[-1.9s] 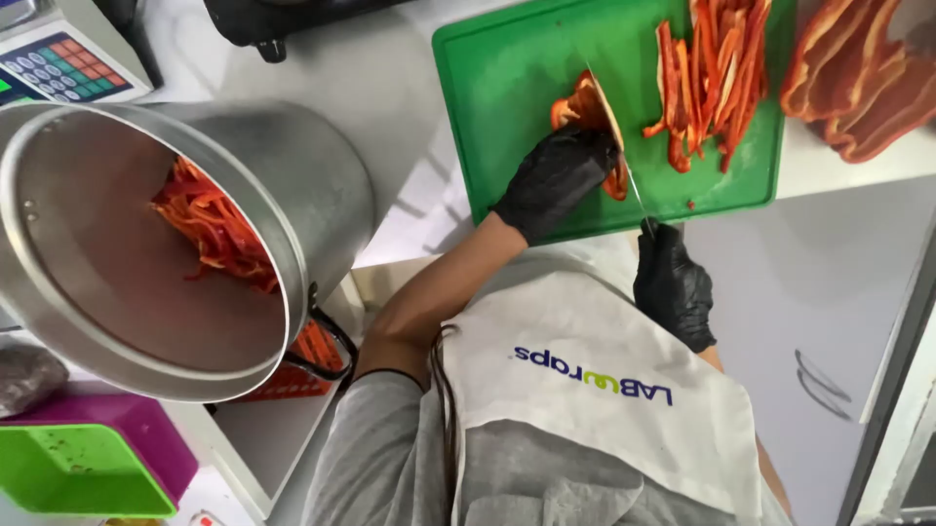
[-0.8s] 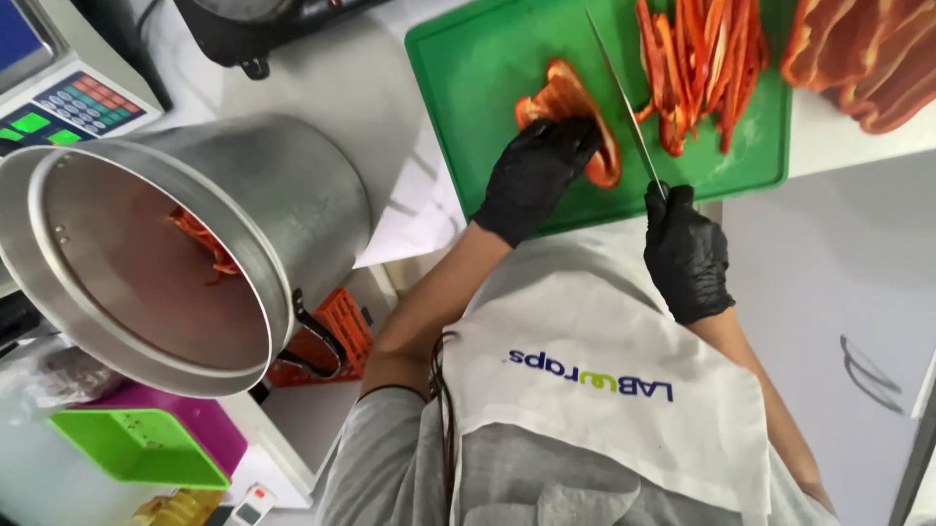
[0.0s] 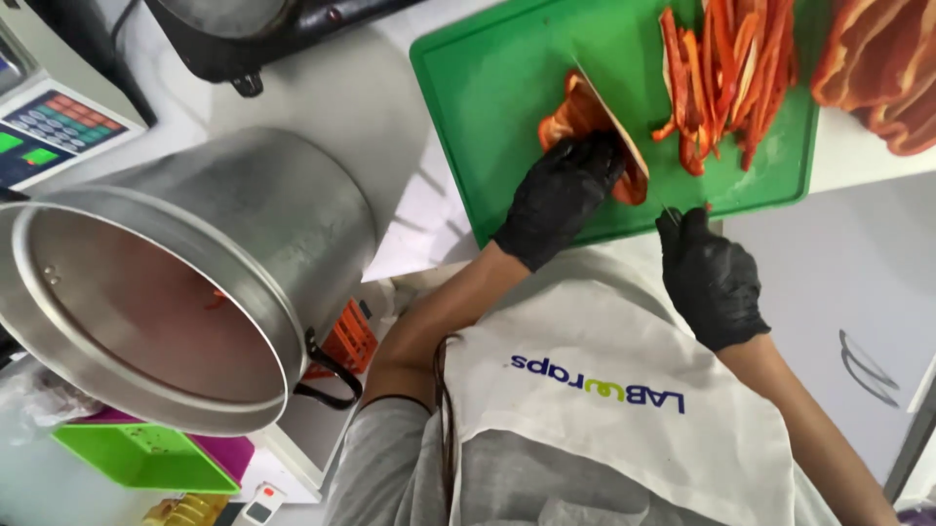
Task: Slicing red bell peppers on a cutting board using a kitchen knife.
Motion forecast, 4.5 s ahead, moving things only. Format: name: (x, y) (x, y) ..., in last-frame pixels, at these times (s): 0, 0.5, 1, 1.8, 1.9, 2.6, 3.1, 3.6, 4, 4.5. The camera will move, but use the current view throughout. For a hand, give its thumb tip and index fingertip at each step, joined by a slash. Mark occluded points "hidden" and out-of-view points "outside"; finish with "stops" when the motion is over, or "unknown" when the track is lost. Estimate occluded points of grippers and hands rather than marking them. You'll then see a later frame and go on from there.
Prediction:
kitchen knife with black handle: (629, 153) (647, 149) (620, 151) (655, 184) (636, 185) (610, 137) (649, 126) (630, 186) (609, 143) (635, 189)
red bell pepper piece: (595, 134) (594, 144) (593, 142) (595, 152) (592, 151) (587, 155) (589, 154) (585, 152) (581, 154) (583, 160)
left hand: (604, 176)/(622, 153) (601, 178)/(606, 151) (601, 181)/(614, 159) (599, 193)/(613, 171) (599, 192)/(613, 168) (598, 195)/(621, 172) (592, 196)/(612, 177) (593, 189)/(609, 173) stops
right hand: (663, 227)/(694, 213) (678, 245)/(673, 219) (652, 227)/(676, 234) (677, 257)/(695, 260) (665, 266)/(689, 272) (642, 215)/(632, 188) (667, 201)/(681, 202) (657, 267)/(679, 266) (639, 229)/(658, 226) (654, 271)/(677, 261)

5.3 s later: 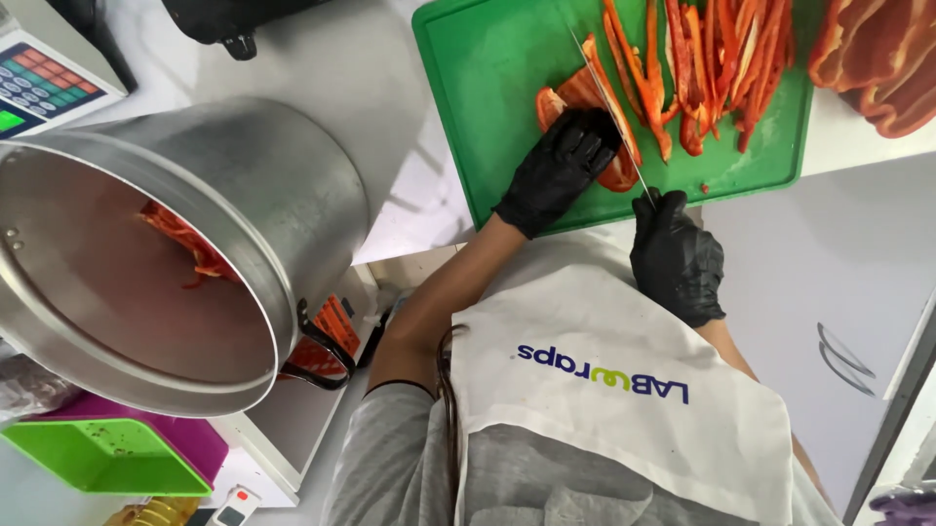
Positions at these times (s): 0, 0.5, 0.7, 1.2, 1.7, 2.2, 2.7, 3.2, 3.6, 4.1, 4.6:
kitchen knife with black handle: (614, 123) (625, 116) (626, 115) (653, 111) (716, 147) (636, 121) (642, 125) (623, 106) (621, 112) (623, 87) (642, 102)
red bell pepper piece: (588, 120) (592, 108) (585, 105) (606, 118) (613, 119) (602, 125) (594, 106) (590, 103) (587, 109) (593, 98) (595, 115)
left hand: (590, 158)/(612, 136) (597, 156)/(615, 125) (598, 155)/(607, 123) (617, 186)/(634, 126) (700, 153)/(723, 73) (607, 182)/(622, 153) (611, 162)/(621, 132) (606, 163)/(608, 120) (606, 160)/(618, 94) (599, 149)/(614, 89) (615, 169)/(612, 115)
right hand: (639, 209)/(664, 206) (645, 203)/(671, 200) (655, 211)/(655, 194) (671, 184)/(689, 187) (727, 230)/(744, 229) (659, 202)/(676, 195) (665, 208)/(682, 206) (648, 195)/(669, 196) (651, 191)/(672, 200) (642, 158)/(672, 156) (666, 182)/(687, 188)

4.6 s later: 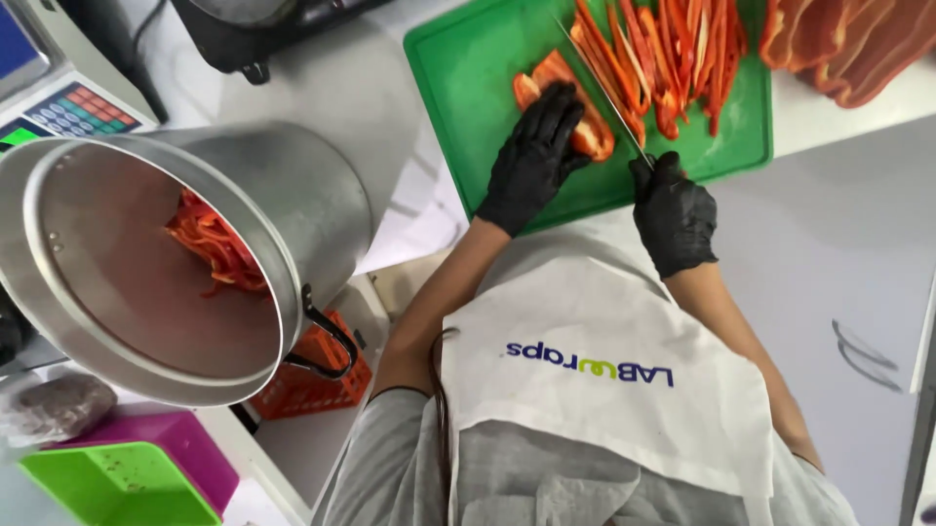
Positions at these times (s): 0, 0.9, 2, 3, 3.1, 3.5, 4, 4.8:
kitchen knife with black handle: (608, 96) (595, 114) (605, 132) (586, 125) (581, 131) (564, 86) (570, 98) (605, 90)
red bell pepper piece: (565, 105) (564, 108) (558, 109) (553, 118) (554, 122) (549, 115) (553, 117) (569, 125)
left hand: (588, 156)/(580, 103) (581, 160)/(575, 109) (575, 158)/(565, 106) (574, 164)/(561, 115) (574, 168)/(561, 117) (575, 167)/(565, 116) (581, 163)/(568, 115) (587, 158)/(577, 117)
right hand: (638, 166)/(660, 172) (613, 174)/(638, 169) (637, 203)/(660, 204) (629, 221)/(628, 157) (630, 223)/(621, 162) (618, 177)/(599, 121) (623, 187)/(605, 135) (647, 180)/(643, 124)

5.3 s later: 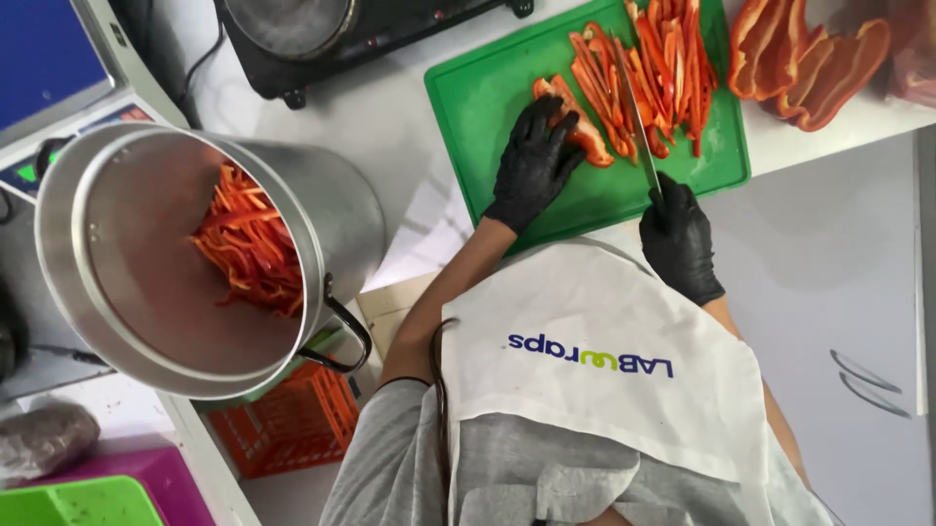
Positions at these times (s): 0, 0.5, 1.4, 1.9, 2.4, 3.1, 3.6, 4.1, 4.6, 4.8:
kitchen knife with black handle: (636, 120) (608, 123) (595, 107) (588, 97) (582, 87) (609, 126) (580, 91) (599, 97) (622, 148) (624, 137)
red bell pepper piece: (572, 120) (572, 108) (576, 95) (584, 92) (581, 90) (581, 102) (577, 96) (580, 109) (608, 105) (608, 105)
left hand: (581, 152)/(575, 112) (592, 145)/(582, 106) (594, 140)/(579, 101) (593, 135)/(589, 99) (596, 140)/(590, 100) (602, 140)/(578, 103) (595, 143)/(584, 108) (593, 146)/(578, 112) (591, 149)/(582, 122) (533, 259)/(534, 238)
right hand: (654, 209)/(663, 169) (629, 193)/(636, 170) (646, 189)/(632, 164) (638, 174)/(633, 160) (627, 160)/(639, 160) (650, 181)/(662, 187) (617, 148)/(626, 155) (642, 165)/(647, 172) (659, 216)/(654, 198) (663, 206)/(665, 201)

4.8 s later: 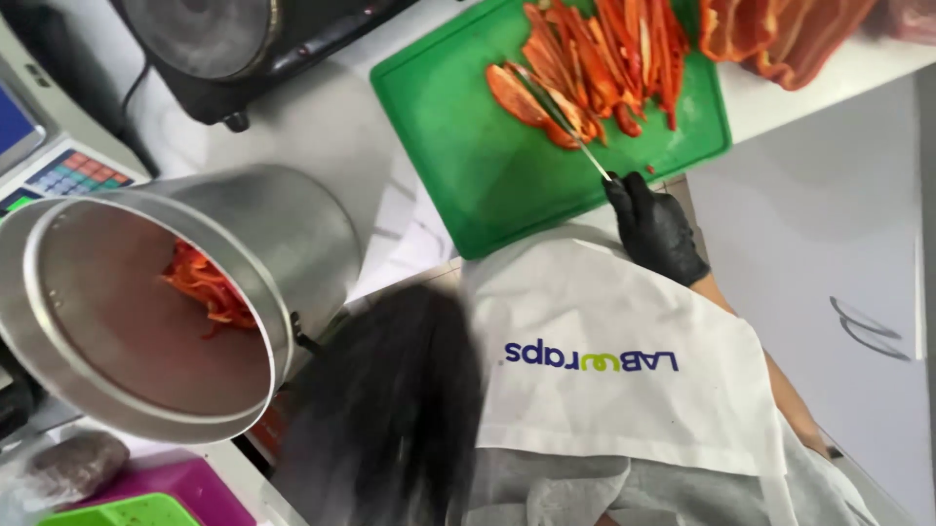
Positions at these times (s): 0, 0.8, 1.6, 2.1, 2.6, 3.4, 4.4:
kitchen knife with black handle: (565, 124) (559, 109) (609, 122) (580, 104) (543, 70) (569, 110) (563, 95)
red bell pepper piece: (528, 107) (528, 107) (528, 107) (558, 85) (552, 86) (547, 92) (539, 93)
left hand: (497, 256)/(495, 235) (482, 261)/(478, 244) (538, 138)/(539, 116) (562, 115)/(561, 88) (543, 117)/(539, 90) (543, 125)/(549, 96) (533, 131)/(534, 101)
right hand: (613, 192)/(616, 185) (652, 200)/(640, 177) (654, 194)/(635, 165) (641, 172)/(637, 163) (604, 139)/(613, 136) (621, 171)/(642, 176) (605, 158)/(611, 163)

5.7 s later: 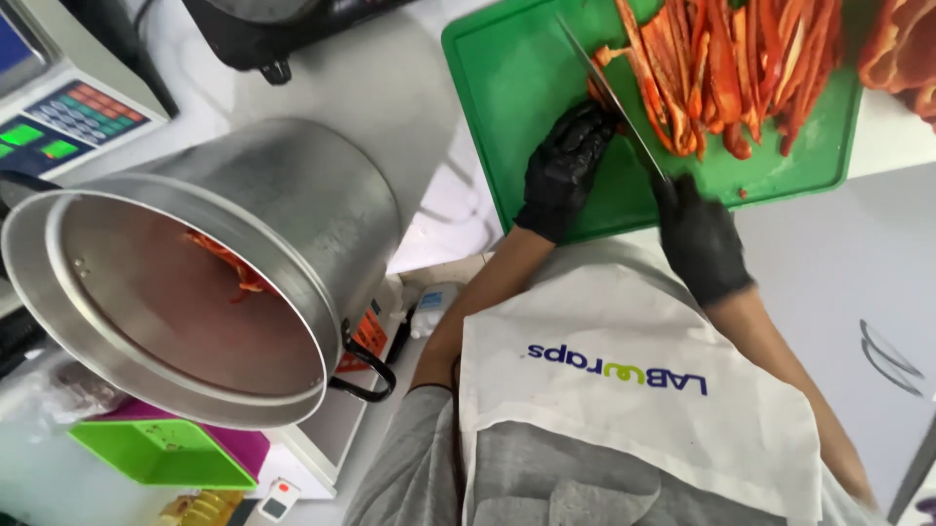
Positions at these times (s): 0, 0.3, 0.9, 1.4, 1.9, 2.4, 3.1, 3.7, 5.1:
kitchen knife with black handle: (617, 110) (645, 147) (673, 158) (871, 153) outside (568, 167) (609, 154) (596, 168) (574, 155)
red bell pepper half: (898, 44) (898, 44) (898, 44) (898, 44) (833, 57) (519, 169) (564, 153) (573, 160) (567, 176)
left hand: (593, 148)/(612, 123) (602, 148)/(616, 121) (605, 146)/(618, 126) (638, 177)/(652, 158) outside (499, 158)/(471, 124) (546, 179)/(578, 146) (576, 176)/(586, 151) (580, 187)/(577, 149)
right hand: (662, 199)/(663, 187) (679, 232)/(672, 212) (703, 237)/(714, 243) (827, 240)/(824, 227) (906, 255)/(885, 232) (639, 251)/(632, 228) (646, 249)/(661, 240) (642, 248)/(657, 245) (619, 232)/(630, 218)

